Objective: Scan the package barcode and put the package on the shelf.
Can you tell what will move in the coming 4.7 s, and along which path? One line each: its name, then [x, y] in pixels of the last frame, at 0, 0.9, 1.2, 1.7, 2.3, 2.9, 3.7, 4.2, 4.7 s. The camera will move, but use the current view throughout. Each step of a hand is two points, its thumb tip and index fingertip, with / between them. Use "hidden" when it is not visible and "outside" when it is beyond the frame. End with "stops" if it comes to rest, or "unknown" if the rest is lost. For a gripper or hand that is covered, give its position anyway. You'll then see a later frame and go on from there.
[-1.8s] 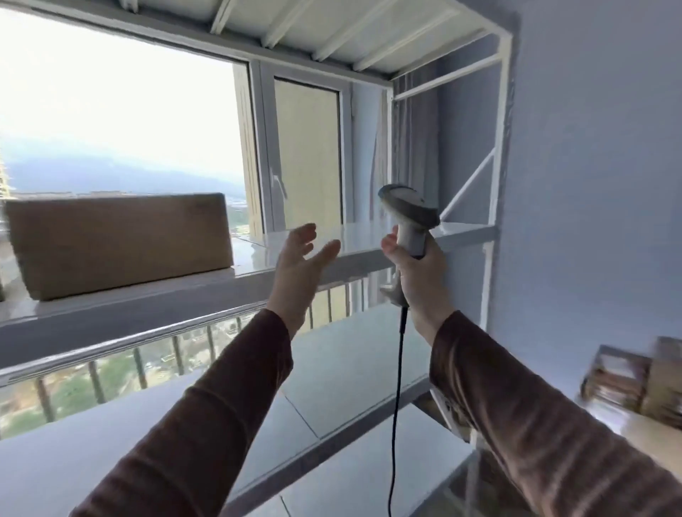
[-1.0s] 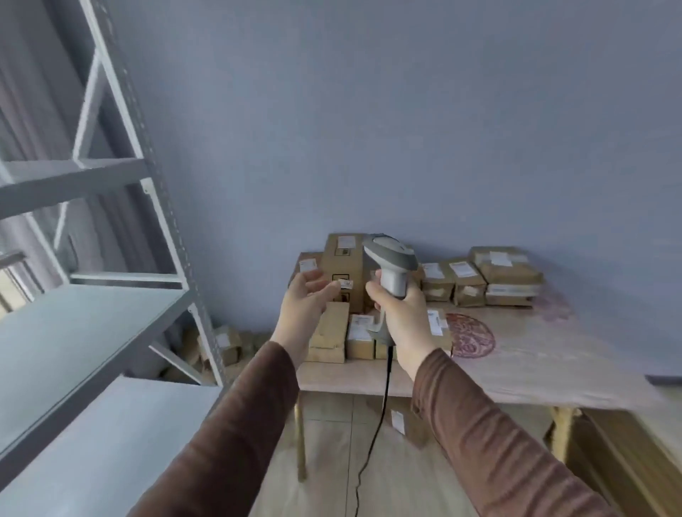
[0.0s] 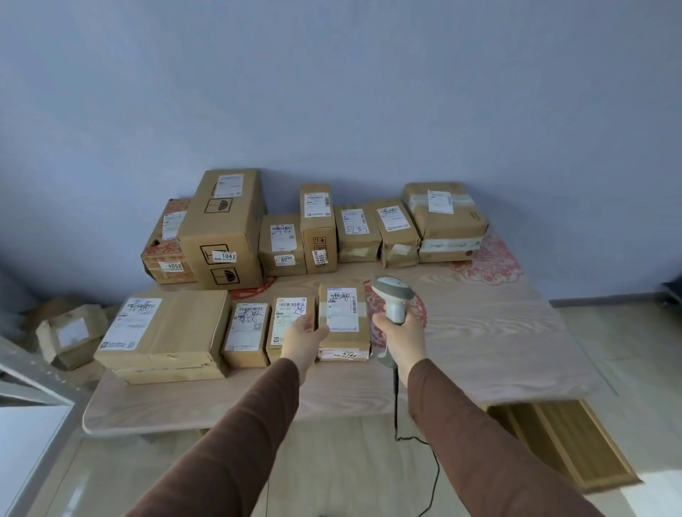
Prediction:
gray corded barcode scanner: [394, 305] [395, 307] [439, 270] [539, 183] [602, 144] [620, 140] [633, 143] [635, 149] [407, 197]
taped cardboard package with 5144 sticker: [344, 320] [357, 308] [390, 263] [465, 165] [482, 119] [507, 112] [527, 110] [517, 113] [273, 172]
left hand: [325, 327]/[310, 313] [352, 326]/[338, 318] [364, 283]/[364, 277] [426, 191]/[421, 178] [465, 163]/[428, 135] [497, 158]/[445, 128] [520, 159]/[459, 126] [476, 167]/[432, 135] [241, 245]/[199, 207]
right hand: [375, 318]/[379, 320] [379, 318]/[384, 311] [418, 280]/[427, 267] [502, 194]/[521, 175] [569, 162]/[573, 155] [583, 159]/[593, 154] [596, 159]/[600, 158] [580, 163]/[595, 149] [361, 224]/[373, 197]

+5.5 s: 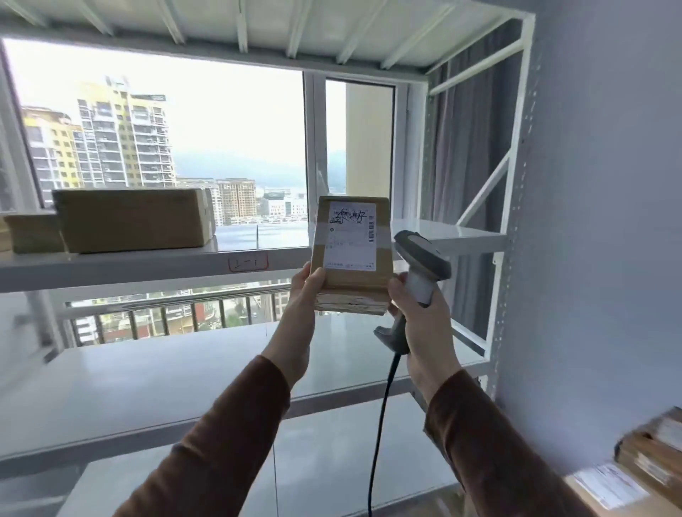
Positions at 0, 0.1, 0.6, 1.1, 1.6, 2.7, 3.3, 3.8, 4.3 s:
gray corded barcode scanner: [420, 277] [381, 253] [323, 197] [290, 187] [277, 201] [418, 249] outside outside outside
taped cardboard package with 5144 sticker: [353, 252] [318, 235] [276, 204] [254, 204] [245, 218] [248, 220] hidden hidden hidden
left hand: [321, 271]/[328, 261] [290, 244]/[299, 245] [252, 196]/[265, 208] [235, 186]/[240, 197] [226, 199]/[232, 209] [383, 252]/[383, 245] [647, 440]/[648, 438] outside outside
right hand: [389, 284]/[395, 285] [353, 259]/[359, 262] [302, 200]/[305, 200] [271, 187]/[276, 196] [258, 204]/[266, 210] [398, 255]/[405, 250] outside outside outside

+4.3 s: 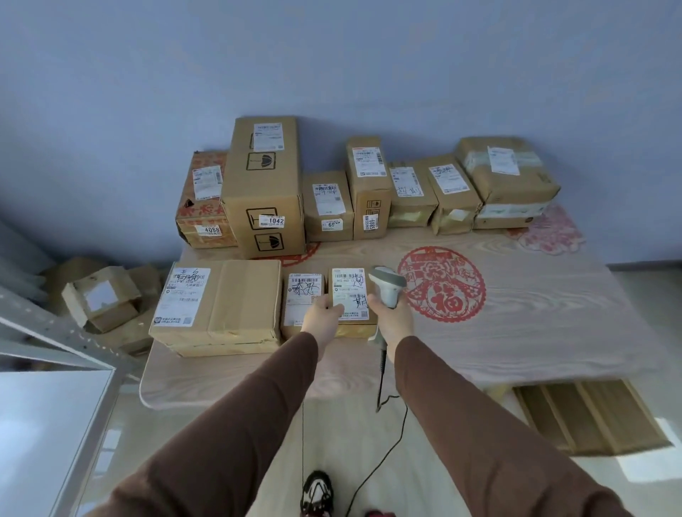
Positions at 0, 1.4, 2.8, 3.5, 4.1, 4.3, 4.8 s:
gray corded barcode scanner: [388, 291] [534, 202] [609, 208] [149, 130] hidden hidden hidden
small cardboard box with white label: [353, 301] [465, 194] [492, 174] outside hidden hidden hidden
left hand: [339, 308]/[333, 300] [449, 220]/[408, 197] [494, 211]/[419, 170] outside unknown
right hand: [369, 296]/[377, 293] [501, 216]/[510, 199] [576, 227]/[588, 211] [32, 226]/[41, 145] unknown

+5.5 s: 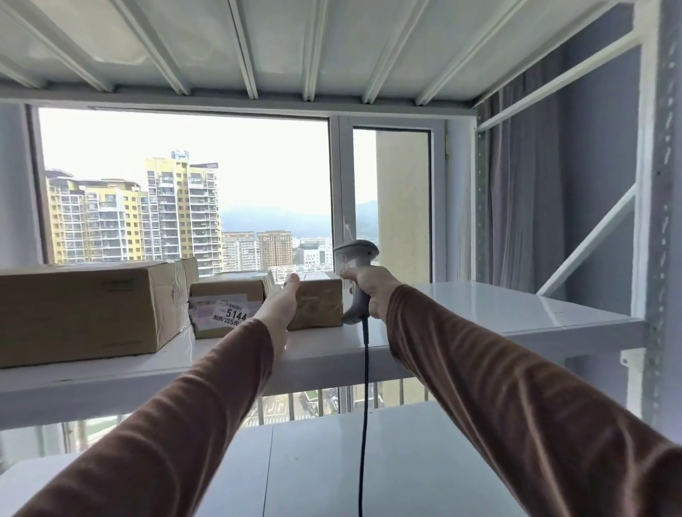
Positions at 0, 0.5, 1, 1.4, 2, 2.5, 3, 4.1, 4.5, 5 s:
gray corded barcode scanner: [356, 267] [468, 308] outside hidden hidden hidden hidden hidden hidden hidden
left hand: [294, 269]/[297, 289] [401, 307]/[380, 286] outside outside unknown
right hand: [337, 279]/[343, 280] [441, 316]/[446, 312] outside unknown

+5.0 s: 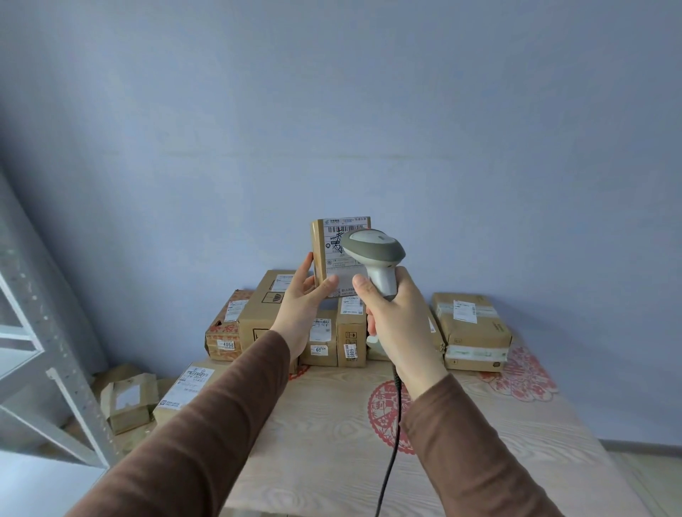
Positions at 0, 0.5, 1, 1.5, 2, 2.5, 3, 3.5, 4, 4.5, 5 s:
gray corded barcode scanner: [377, 267] [332, 254] [74, 187] outside outside outside outside outside [171, 334] [262, 380] [273, 360]
small narrow cardboard box with scribbled label: [342, 257] [279, 249] outside outside outside outside outside stops
wide taped cardboard box with label at one end: [194, 394] [194, 394] [194, 394] [194, 394] [194, 394] [194, 394] [194, 394] [194, 394] [194, 394] [213, 399] [222, 368]
left hand: [340, 276]/[318, 252] [277, 270]/[254, 250] outside outside outside outside outside outside [112, 340]/[113, 337] [174, 387]/[162, 388] [165, 371]/[177, 374]
right hand: [358, 272]/[369, 283] [307, 265]/[314, 267] [29, 208]/[35, 196] outside outside outside outside outside [142, 344]/[160, 344] [240, 392]/[256, 384] [253, 372]/[265, 363]

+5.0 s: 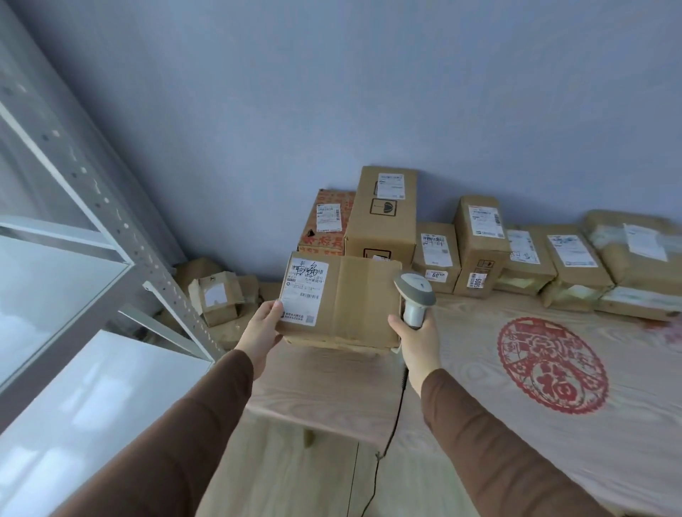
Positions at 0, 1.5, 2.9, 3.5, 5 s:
gray corded barcode scanner: [415, 303] [602, 238] hidden hidden outside
wide taped cardboard box with label at one end: [340, 301] [460, 139] outside hidden outside
left hand: [280, 304]/[291, 306] [344, 219]/[335, 154] outside unknown
right hand: [390, 317]/[402, 304] [461, 303]/[510, 311] unknown

